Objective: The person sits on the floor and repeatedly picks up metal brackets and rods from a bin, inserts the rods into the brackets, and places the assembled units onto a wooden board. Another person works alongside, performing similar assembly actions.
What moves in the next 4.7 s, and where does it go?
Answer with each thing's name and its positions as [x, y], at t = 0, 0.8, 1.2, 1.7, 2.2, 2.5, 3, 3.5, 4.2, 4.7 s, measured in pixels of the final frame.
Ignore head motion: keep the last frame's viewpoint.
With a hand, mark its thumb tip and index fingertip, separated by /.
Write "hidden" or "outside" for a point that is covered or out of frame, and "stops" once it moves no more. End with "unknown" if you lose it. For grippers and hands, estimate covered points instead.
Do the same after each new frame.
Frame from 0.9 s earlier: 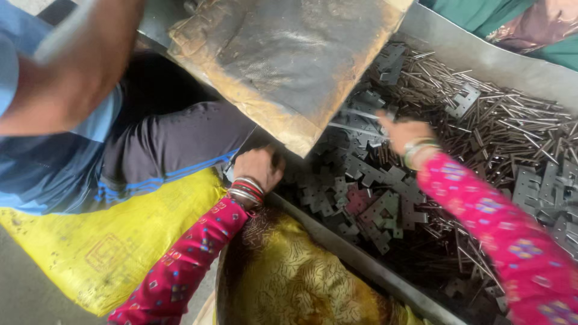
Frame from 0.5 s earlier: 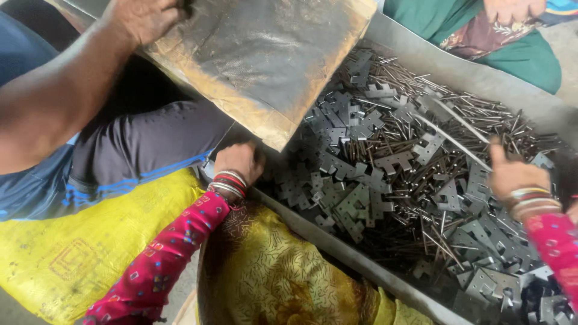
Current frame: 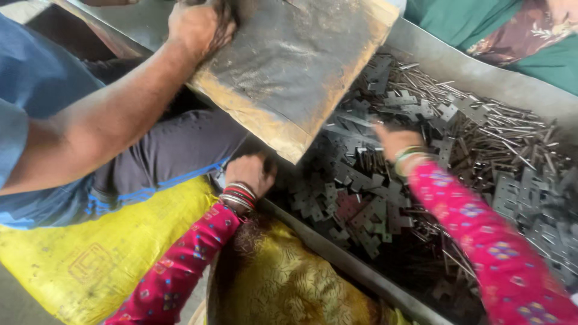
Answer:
metal tongs: [354, 129] [349, 139] [374, 147] [379, 157] [432, 148] [431, 151] [333, 192] [319, 160] [395, 217] [416, 201]
right hand: [381, 128]/[393, 142] [392, 142]/[380, 132] [415, 165]/[408, 148] [418, 173]/[410, 152] [478, 169]/[471, 151] [475, 190]/[482, 175] [366, 211]/[364, 204] [344, 183]/[344, 164] [445, 242]/[430, 213] [452, 250]/[459, 218]

